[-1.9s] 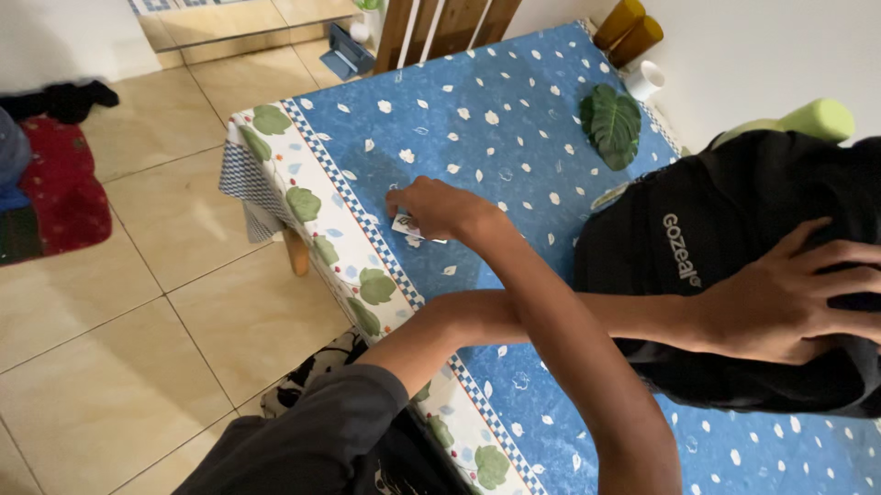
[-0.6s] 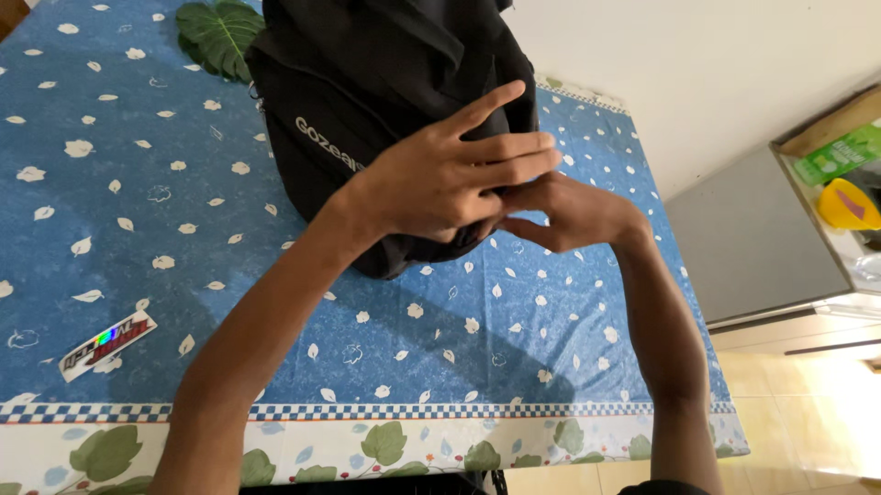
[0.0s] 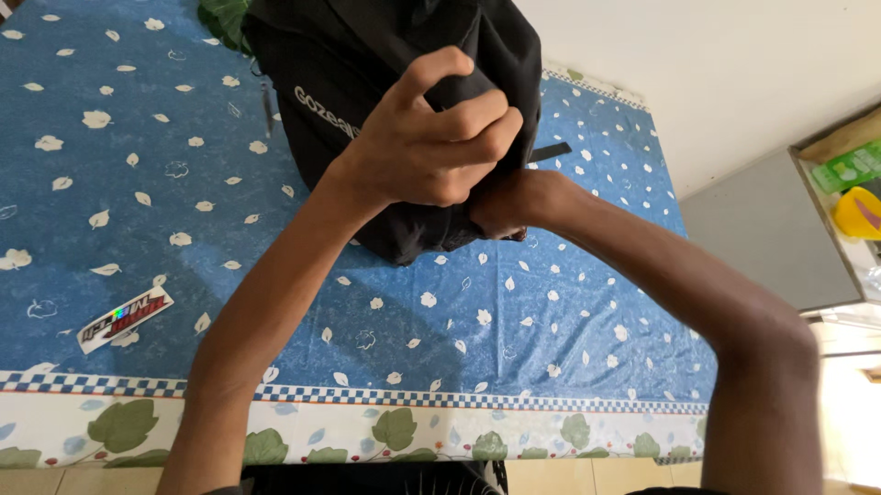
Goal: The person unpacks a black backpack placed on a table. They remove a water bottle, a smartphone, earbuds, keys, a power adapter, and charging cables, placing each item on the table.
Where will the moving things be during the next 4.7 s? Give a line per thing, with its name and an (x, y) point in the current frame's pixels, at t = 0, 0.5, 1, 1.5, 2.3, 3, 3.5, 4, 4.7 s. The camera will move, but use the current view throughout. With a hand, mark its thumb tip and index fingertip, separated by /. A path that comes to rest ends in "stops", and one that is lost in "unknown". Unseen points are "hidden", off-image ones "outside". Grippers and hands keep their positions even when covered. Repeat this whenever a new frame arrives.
black backpack: (392, 110) (393, 108) (390, 93) (389, 86) (402, 76) (401, 90) (396, 101) (399, 100) (402, 92)
yellow lettered sticker: hidden hidden (496, 199) (568, 181) (82, 314) (118, 309) stops
left hand: (484, 126)/(490, 133) (495, 128)/(505, 140) (507, 127)/(494, 138) (507, 131)/(495, 142) (332, 305)/(321, 312) (499, 144)/(481, 143) (496, 147)/(479, 141) (508, 152)/(490, 151) (501, 144)/(485, 144)
right hand: (508, 217)/(505, 224) (467, 187)/(464, 177) (541, 191)/(524, 200) (620, 187)/(588, 175) (56, 315)/(25, 323) (478, 213)/(446, 215) (519, 218)/(516, 218) (484, 230)/(447, 189) (546, 202)/(535, 221)

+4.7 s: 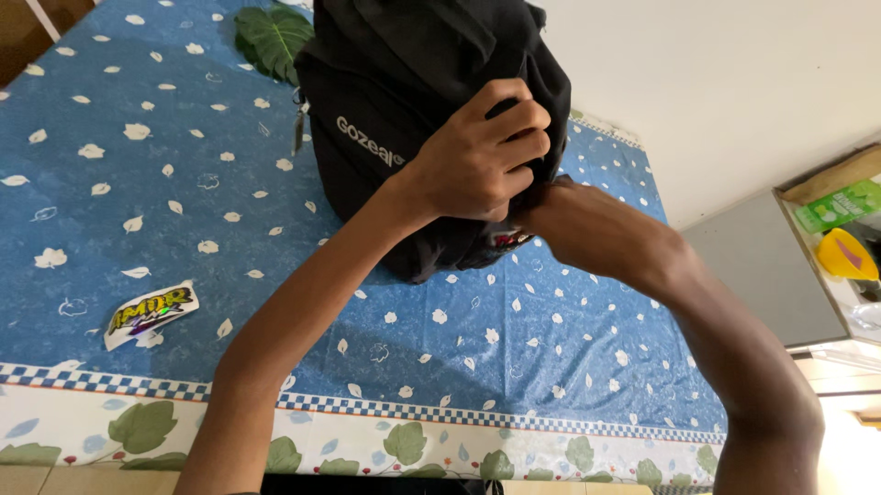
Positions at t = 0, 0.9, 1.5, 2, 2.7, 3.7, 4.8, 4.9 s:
black backpack: (434, 124) (434, 100) (430, 99) (426, 100) (477, 118) (558, 134) (557, 126) (552, 126)
maroon and white lettered sticker: (511, 238) (63, 353) (133, 302) stops
left hand: (519, 171)/(505, 171) (347, 294)/(343, 265) (344, 277)/(338, 254) (519, 168)/(497, 169) outside (527, 115)/(517, 58) (532, 113)/outside (553, 111)/(547, 0)
right hand: (556, 226)/(545, 243) (94, 345)/(67, 341) (124, 288)/(109, 289) (495, 225)/(504, 215) (524, 218)/(531, 207) (650, 167)/(683, 134) (556, 172)/(574, 122) (573, 159)/(592, 112)

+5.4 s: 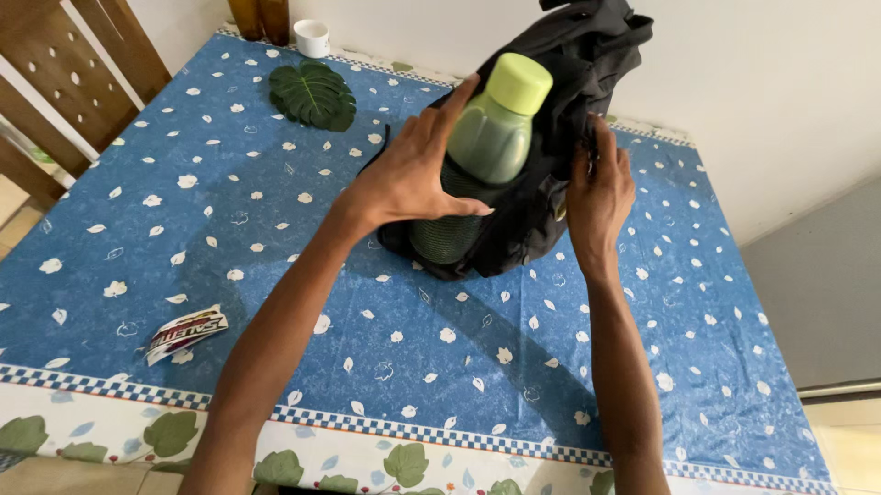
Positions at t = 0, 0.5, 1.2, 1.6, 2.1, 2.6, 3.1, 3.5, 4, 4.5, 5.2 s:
black backpack: (516, 151) (528, 126) (526, 134) (524, 151) (536, 163) (492, 142) (494, 139) (500, 136) (497, 129) (496, 122) (506, 137)
green water bottle: (485, 148) (485, 148) (576, 146) (660, 130) (747, 129) (819, 159) (720, 171) (726, 176) (712, 160) stops
left hand: (489, 215)/(472, 74) (551, 209)/(526, 88) (494, 175)/(502, 125) (500, 163)/(521, 132) (507, 152)/(527, 124) (392, 114)/(397, 108) (398, 96)/(404, 103) (401, 97)/(407, 102) (388, 102)/(393, 99) (425, 93)/(411, 78) (482, 194)/(485, 76)
right hand: (581, 153)/(596, 117) (622, 174)/(646, 123) (580, 168)/(630, 104) (683, 148)/(755, 88) (798, 159)/outside (847, 166)/outside (696, 168)/(776, 154) (706, 175)/(787, 165) (602, 218)/(603, 200) (544, 164)/(548, 149) (525, 175)/(520, 154)

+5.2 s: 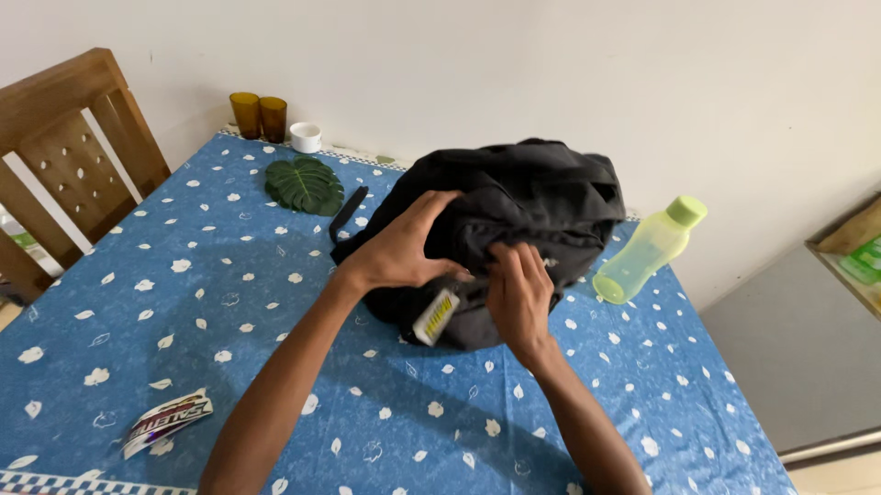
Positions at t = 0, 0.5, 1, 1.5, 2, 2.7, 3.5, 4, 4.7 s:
black backpack: (482, 237) (476, 239) (476, 239) (479, 233) (484, 241) (484, 252) (472, 251) (482, 256) (491, 256)
left hand: (466, 284)/(461, 191) (438, 283)/(462, 190) (486, 270)/(475, 196) (488, 268)/(487, 209) (489, 269)/(467, 250) (488, 295)/(464, 277) (471, 277)/(451, 272) (468, 281)/(457, 271) (511, 278)/(499, 269)
right hand: (500, 265)/(495, 250) (451, 271)/(447, 248) (480, 247)/(494, 231) (508, 227)/(517, 225) (495, 263)/(502, 241) (505, 264)/(508, 253) (477, 274)/(476, 255) (533, 269)/(538, 264) (557, 267)/(558, 262)

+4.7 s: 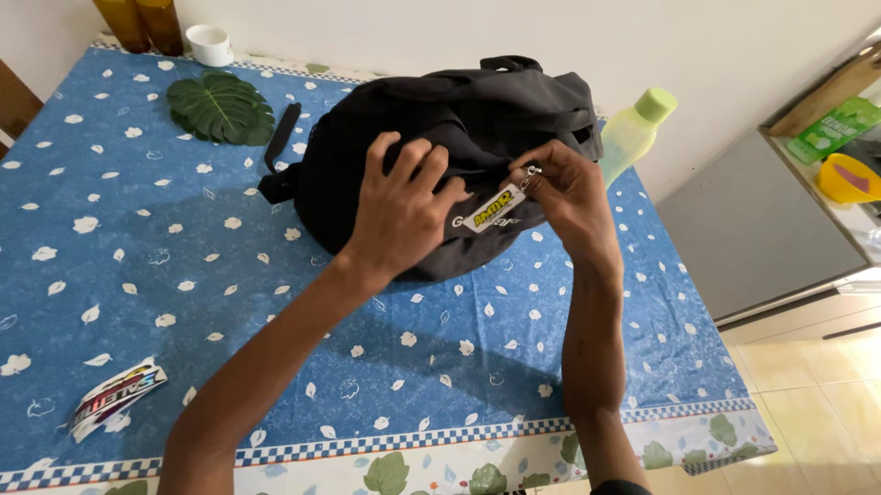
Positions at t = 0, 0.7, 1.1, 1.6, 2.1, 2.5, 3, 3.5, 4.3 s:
black backpack: (443, 165) (425, 138) (436, 145) (425, 153) stops
small shiny black pouch: hidden hidden (432, 208) (432, 208) (432, 208) (432, 208) (432, 208) (424, 214) (441, 190)
left hand: (468, 189)/(453, 180) (400, 120)/(395, 128) (405, 220)/(415, 229) (390, 242)/(407, 243) (401, 237)/(408, 237) (403, 229)/(412, 230) (381, 236)/(401, 244) (378, 231)/(390, 233) (380, 234)/(396, 231)
right hand: (516, 172)/(517, 166) (562, 205)/(542, 195) (525, 222)/(497, 205) (460, 198)/(459, 184) (463, 212)/(454, 185) (474, 199)/(469, 176) (483, 221)/(477, 200) (443, 230)/(432, 188) (468, 208)/(466, 183)

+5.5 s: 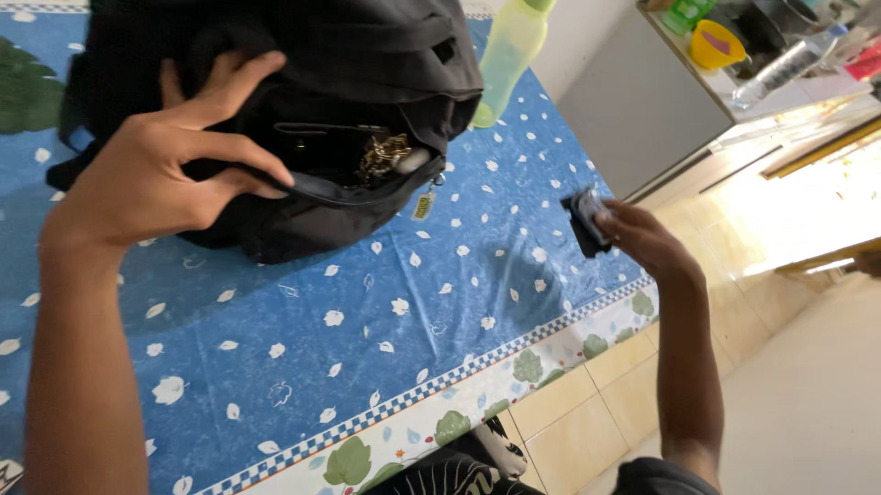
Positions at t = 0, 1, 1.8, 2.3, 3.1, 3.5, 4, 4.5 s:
small shiny black pouch: (588, 221) hidden (581, 263) stops
flat black wallet: hidden hidden (321, 175) (600, 140) (610, 236) stops
dark smartphone: (328, 142) (328, 142) (328, 142) (328, 142) (328, 142) (328, 142) (342, 143) (558, 89)
left hand: (270, 201)/(279, 191) (265, 209)/(285, 213) (267, 213)/(285, 220) (270, 206)/(289, 200) (264, 202)/(283, 199) (276, 218)/(284, 220) (269, 215)/(285, 222) (276, 215)/(289, 209)
right hand: (601, 214)/(587, 205) (510, 230)/(500, 215) (372, 161)/(371, 146) (638, 144)/(638, 132) (633, 218)/(645, 202) (435, 192)/(418, 171) (381, 147)/(368, 125) (542, 112)/(549, 107)

